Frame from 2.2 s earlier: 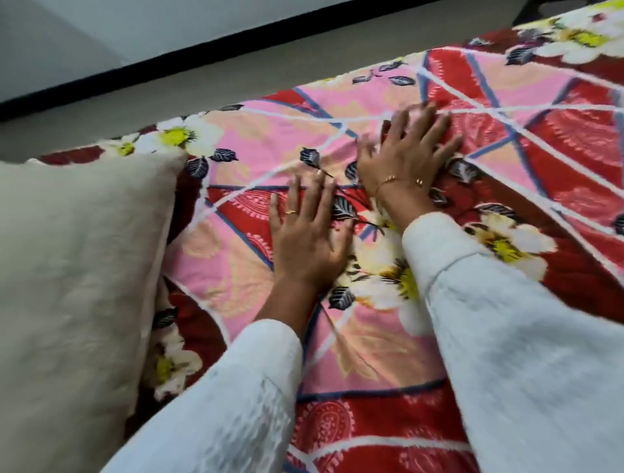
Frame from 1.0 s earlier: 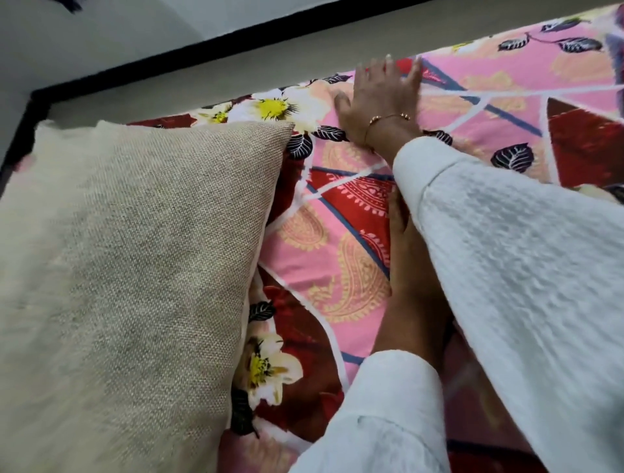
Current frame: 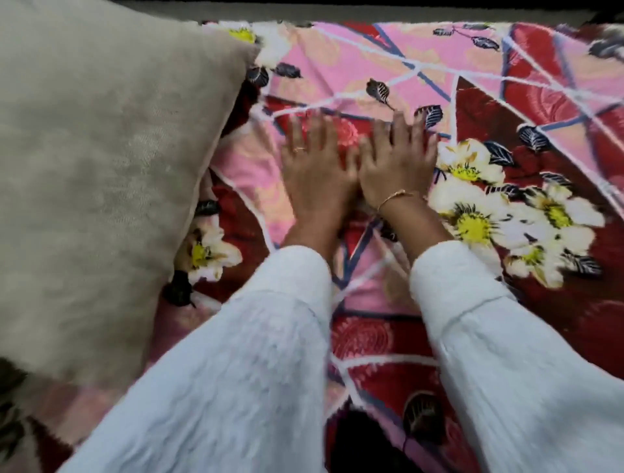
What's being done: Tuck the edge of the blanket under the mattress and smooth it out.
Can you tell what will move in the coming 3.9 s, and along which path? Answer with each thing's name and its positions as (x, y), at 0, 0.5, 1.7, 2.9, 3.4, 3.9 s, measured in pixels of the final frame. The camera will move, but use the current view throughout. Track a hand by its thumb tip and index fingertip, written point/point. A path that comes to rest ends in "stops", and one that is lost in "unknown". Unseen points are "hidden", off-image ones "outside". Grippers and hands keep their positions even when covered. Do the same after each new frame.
pink and red floral bedsheet: (390, 244) (390, 244) (390, 244) (418, 274) (409, 270) (490, 303)
left hand: (354, 140)/(321, 119) (176, 271)/(169, 264) outside outside outside outside
right hand: (360, 129)/(375, 105) (251, 235)/(254, 194) outside outside outside outside

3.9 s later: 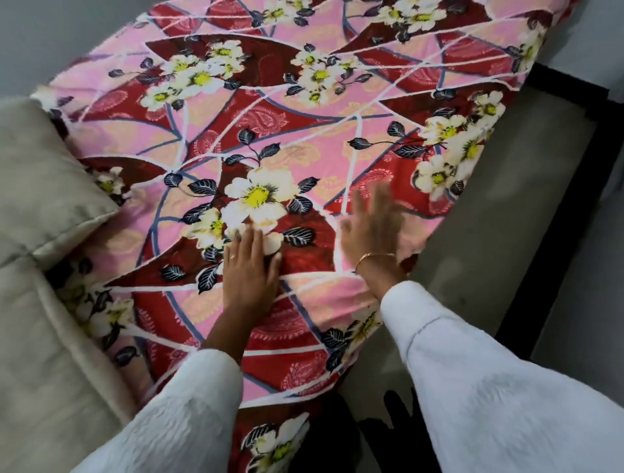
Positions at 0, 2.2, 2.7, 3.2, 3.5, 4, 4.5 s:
beige cushion with white open edge: (39, 180) hidden hidden (138, 75) (234, 58) (284, 106) (284, 106)

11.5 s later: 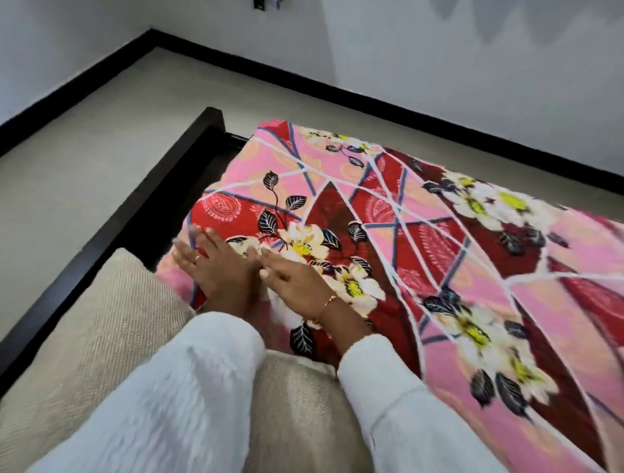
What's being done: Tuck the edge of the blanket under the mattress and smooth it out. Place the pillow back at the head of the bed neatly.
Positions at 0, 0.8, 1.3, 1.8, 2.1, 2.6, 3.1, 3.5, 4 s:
beige cushion with white open edge: hidden outside outside outside (290, 226) (286, 215) stops
beige cushion with center seam: (146, 361) (146, 361) (146, 361) (146, 361) (146, 361) outside outside outside outside
left hand: (247, 250)/(206, 233) outside/(497, 441) outside/(544, 472) outside/(595, 277) (226, 310)/(212, 310) (288, 383)/(277, 357) outside outside outside

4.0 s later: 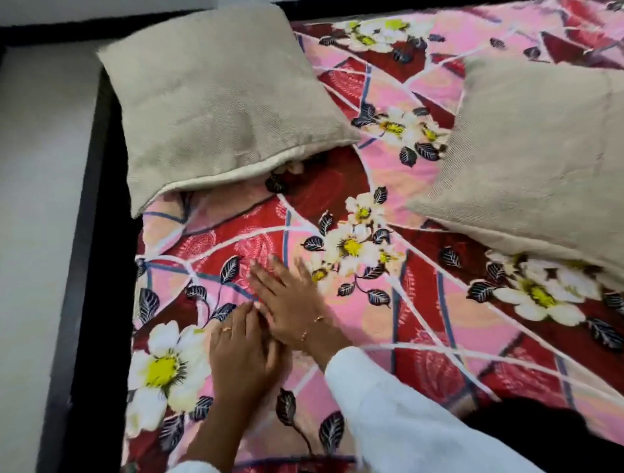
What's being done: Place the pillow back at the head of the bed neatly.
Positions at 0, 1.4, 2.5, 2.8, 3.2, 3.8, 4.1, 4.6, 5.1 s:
beige cushion with center seam: (541, 161) (541, 161) (541, 161) (541, 161) (541, 161) (559, 166) (435, 282) (251, 369) outside
left hand: (274, 332)/(259, 314) (234, 276)/(240, 266) outside (359, 384)/(338, 395) (462, 241)/(467, 256) (473, 219)/(461, 198) (332, 400)/(322, 377) outside unknown
right hand: (260, 299)/(255, 277) (292, 301)/(304, 281) (292, 453)/(275, 415) (377, 363)/(364, 340) (492, 251)/(460, 257) (607, 218)/(545, 212) (406, 387)/(381, 340) (272, 446)/(291, 433) outside

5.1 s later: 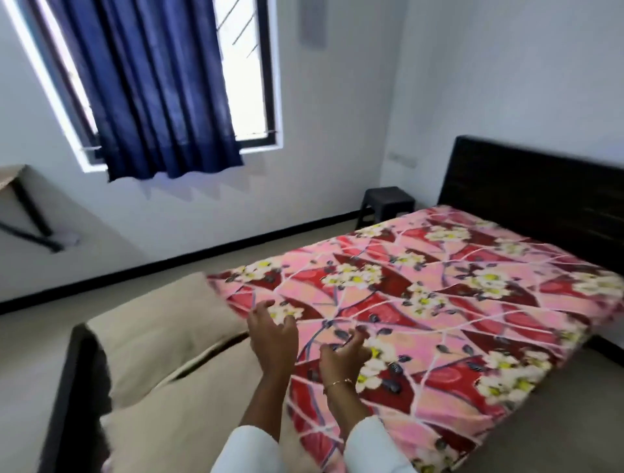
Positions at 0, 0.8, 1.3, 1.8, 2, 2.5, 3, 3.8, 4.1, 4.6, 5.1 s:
beige cushion with white open edge: (164, 332) (164, 332) (164, 332) (164, 332) (164, 332) (164, 332) (164, 332) (164, 332) (164, 332) (164, 332) (177, 330)
beige cushion with center seam: (200, 414) (208, 445) (302, 342) (518, 242) (566, 226) (595, 214) (594, 243) (572, 223) hidden hidden hidden
left hand: (286, 319)/(271, 307) (201, 471)/outside (284, 343)/(281, 356) (472, 254)/(474, 254) (533, 225)/(521, 236) (568, 219)/(564, 227) (578, 244)/(572, 249) (505, 265)/(501, 273) (445, 308)/(443, 317) (274, 357)/(283, 360) (173, 367)/(182, 370)
right hand: (324, 348)/(346, 333) (246, 462)/(282, 436) (347, 360)/(361, 358) (535, 266)/(549, 267) (582, 250)/(594, 249) (610, 231)/(616, 230) (610, 242)/(605, 238) (504, 271)/(492, 270) (447, 315)/(430, 313) (291, 357)/(281, 359) (194, 349)/(193, 361)

